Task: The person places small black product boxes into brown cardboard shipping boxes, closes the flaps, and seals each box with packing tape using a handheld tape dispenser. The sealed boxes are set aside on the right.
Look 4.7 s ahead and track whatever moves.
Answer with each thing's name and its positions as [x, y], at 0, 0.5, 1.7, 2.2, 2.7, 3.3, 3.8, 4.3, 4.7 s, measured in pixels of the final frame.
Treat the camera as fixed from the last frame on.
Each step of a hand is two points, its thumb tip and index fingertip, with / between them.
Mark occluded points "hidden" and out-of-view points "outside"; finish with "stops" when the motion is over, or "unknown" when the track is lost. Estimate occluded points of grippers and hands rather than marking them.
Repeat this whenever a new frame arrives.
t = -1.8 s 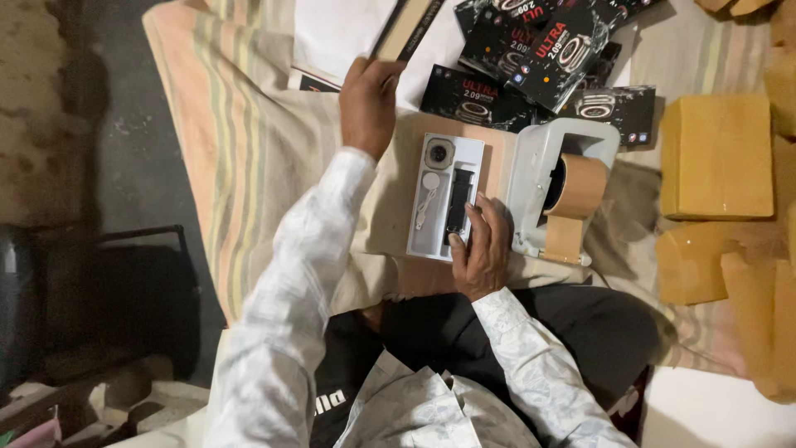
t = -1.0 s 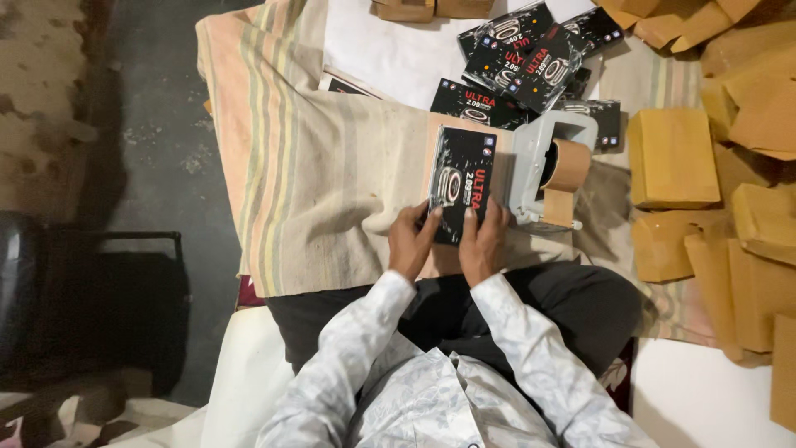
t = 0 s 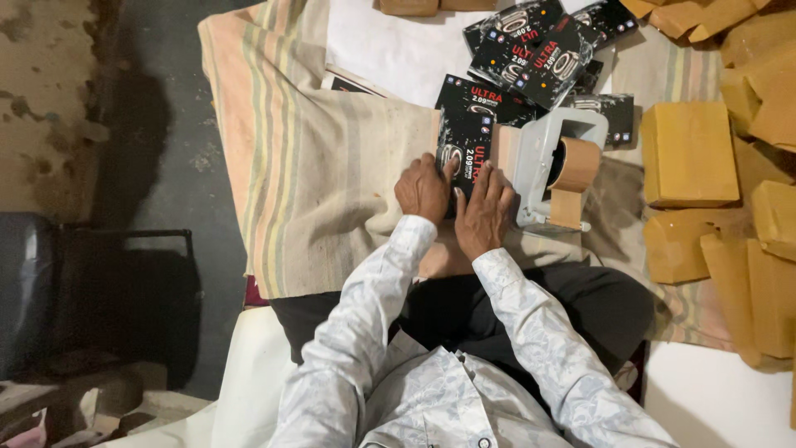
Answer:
black ULTRA watch box cover: [466, 159] [454, 177] [457, 190] [455, 189] [451, 193] [451, 194] [474, 192] [453, 190] [391, 235]
brown cardboard shipping box: hidden hidden hidden outside outside outside outside outside [539, 187]
left hand: [453, 162]/[433, 163] [457, 144]/[438, 130] [436, 155]/[425, 141] [434, 153]/[423, 140] [431, 160]/[421, 146] [435, 159]/[425, 145] [458, 166]/[467, 136] [435, 208]/[448, 150] [388, 243]/[371, 216]
right hand: [458, 193]/[489, 165] [468, 196]/[477, 166] [442, 235]/[458, 191] [457, 247]/[470, 215] [520, 241]/[529, 250] outside outside outside [583, 231]/[571, 219]

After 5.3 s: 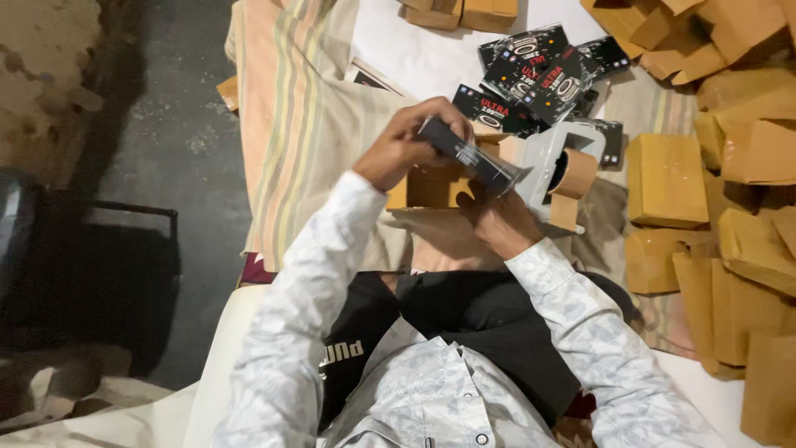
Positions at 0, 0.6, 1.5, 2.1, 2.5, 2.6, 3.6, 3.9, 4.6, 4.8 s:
black ULTRA watch box cover: [469, 156] [440, 176] [461, 167] [455, 174] [453, 194] [454, 201] [432, 167] hidden hidden hidden
brown cardboard shipping box: [442, 180] [468, 162] [444, 156] [436, 167] [440, 173] [443, 184] [438, 170] [449, 166] [472, 167] [470, 167]
black ULTRA product box: hidden [468, 146] [458, 74] stops
left hand: [440, 156]/[445, 111] [440, 139]/[462, 127] [463, 195]/[487, 133] [445, 207]/[475, 169] [437, 207]/[468, 196] [436, 208]/[457, 192] [434, 192]/[409, 122] [452, 205]/[440, 150] [463, 215]/[508, 172] [472, 213]/[521, 181]
right hand: [467, 208]/[466, 199] [520, 203]/[516, 186] [486, 202]/[493, 195] [480, 201]/[484, 192] [495, 186]/[496, 163] [496, 186]/[505, 154] [468, 194]/[492, 175] [476, 196]/[502, 174] [577, 207]/[580, 218] [562, 204]/[557, 219]

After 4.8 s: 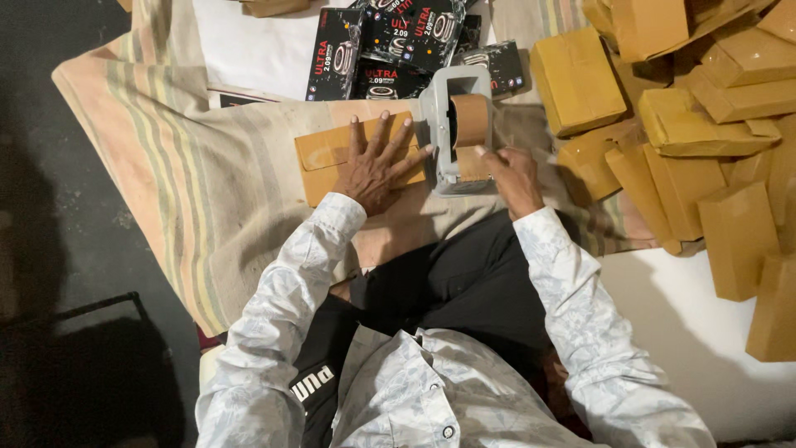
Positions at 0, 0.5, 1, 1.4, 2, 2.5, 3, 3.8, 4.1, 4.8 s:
strip of brown packing tape: hidden [474, 157] [482, 193] [472, 209] [442, 238] [368, 156] [369, 148] [372, 149] [377, 153] hidden
left hand: [401, 192]/[433, 145] [409, 181]/[441, 148] [407, 180]/[443, 150] [406, 178]/[441, 151] [404, 193]/[363, 124] [375, 204]/[310, 158] [375, 205]/[305, 159] [375, 199]/[332, 153] [376, 195]/[330, 151] [350, 187]/[328, 154]
right hand: [482, 152]/[485, 168] [476, 139]/[490, 160] [488, 192]/[486, 201] [474, 210]/[471, 217] [442, 234]/[447, 237] [365, 152]/[377, 141] [364, 146]/[380, 135] [364, 149]/[379, 137] [368, 153]/[395, 136] [331, 202]/[348, 140]

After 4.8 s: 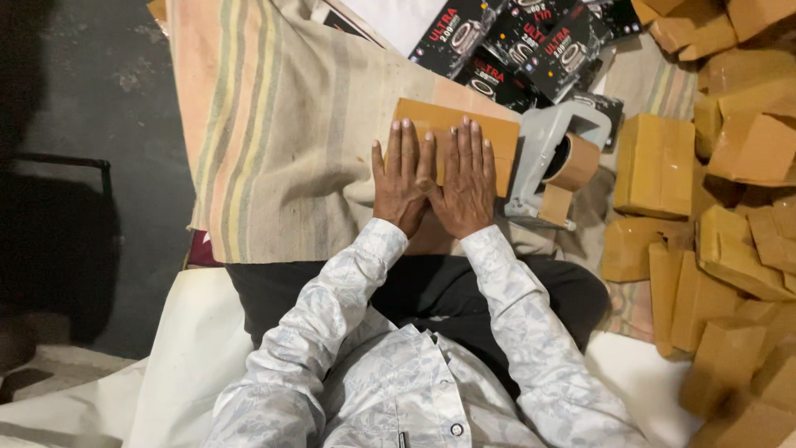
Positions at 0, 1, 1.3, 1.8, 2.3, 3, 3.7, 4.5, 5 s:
brown cardboard shipping box: [454, 149] [455, 149] [457, 146] [449, 145] [445, 147] [471, 169] [467, 182] [474, 181] [446, 153]
left hand: [430, 173]/[428, 132] [459, 117]/[434, 96] [455, 115]/[433, 103] [439, 98]/[406, 101] [457, 116]/[407, 106] [435, 188]/[417, 209] [462, 137]/[464, 112] [513, 161]/[525, 126] [426, 102]/[407, 87]
right hand: [417, 181]/[455, 128] [458, 173]/[472, 128] [464, 121]/[483, 104] [480, 108]/[494, 112] [474, 115]/[491, 122] [449, 109]/[492, 72] [466, 145]/[490, 105] [438, 231]/[482, 191] [423, 148]/[445, 108]

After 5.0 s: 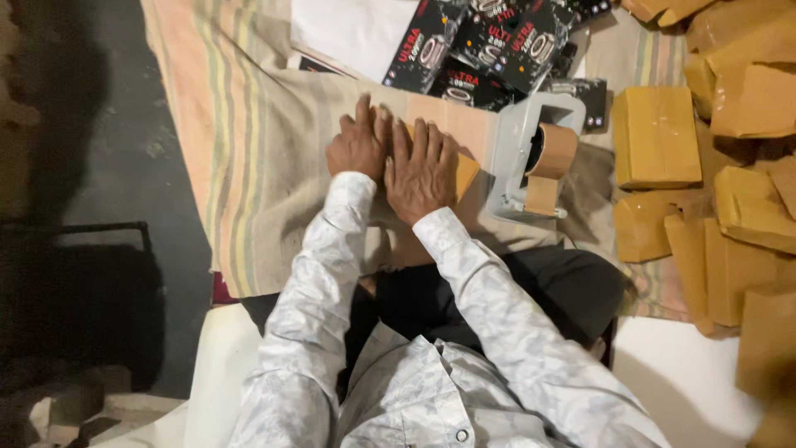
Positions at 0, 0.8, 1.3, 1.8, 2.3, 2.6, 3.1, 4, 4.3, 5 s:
brown cardboard shipping box: [417, 162] [413, 166] [401, 150] [411, 146] [423, 173] [416, 153] [417, 146] [418, 152] [419, 156] [413, 107]
left hand: [390, 116]/[371, 105] [387, 108]/[378, 111] [384, 146]/[373, 110] [384, 194]/[407, 116] [387, 131]/[387, 140] [370, 121]/[358, 108] [353, 120]/[358, 106] [372, 104]/[363, 114] [375, 138]/[350, 139] [370, 169]/[370, 163]
right hand: [392, 161]/[404, 120] [441, 166]/[466, 140] [388, 156]/[405, 121] [413, 190]/[425, 124] [435, 181]/[466, 144] [427, 124]/[447, 119] [394, 127]/[409, 90] [419, 201]/[469, 132] [450, 159]/[506, 127] [419, 180]/[422, 162]

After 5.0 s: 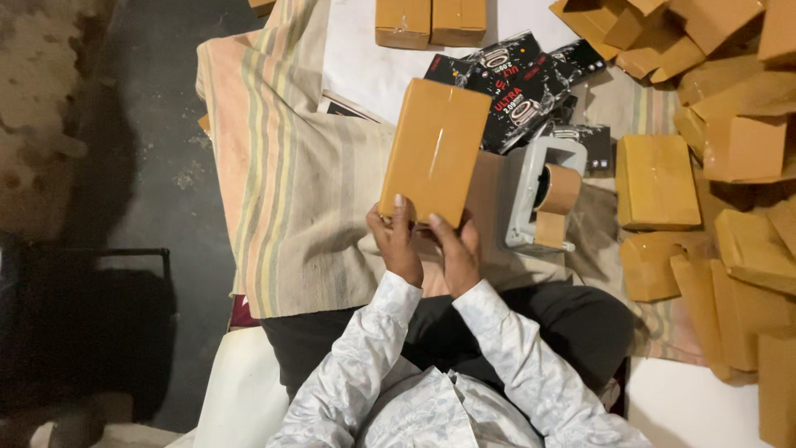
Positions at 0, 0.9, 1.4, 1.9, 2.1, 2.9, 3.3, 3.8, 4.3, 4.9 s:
brown cardboard shipping box: [434, 152] [440, 50] outside outside outside outside outside hidden hidden hidden
brown cardboard shipping box: [591, 24] [591, 24] [591, 24] [591, 24] [614, 19] hidden [452, 230] [442, 218] [449, 216] [436, 170]
left hand: [392, 206]/[391, 200] [440, 226]/[435, 216] [487, 224]/[478, 225] [489, 239]/[484, 237] [484, 245]/[479, 242] [481, 212]/[423, 161] [396, 253]/[399, 219] [474, 259]/[446, 251] [384, 236]/[389, 191] [397, 230]/[390, 188]
right hand: [437, 218]/[440, 201] [452, 294]/[443, 286] [590, 233]/[592, 234] [623, 76]/[626, 48] [638, 58]/[642, 49] [713, 124]/[696, 129] [490, 141]/[491, 124] [480, 203]/[500, 198] [510, 189]/[532, 153] [456, 103]/[472, 90]

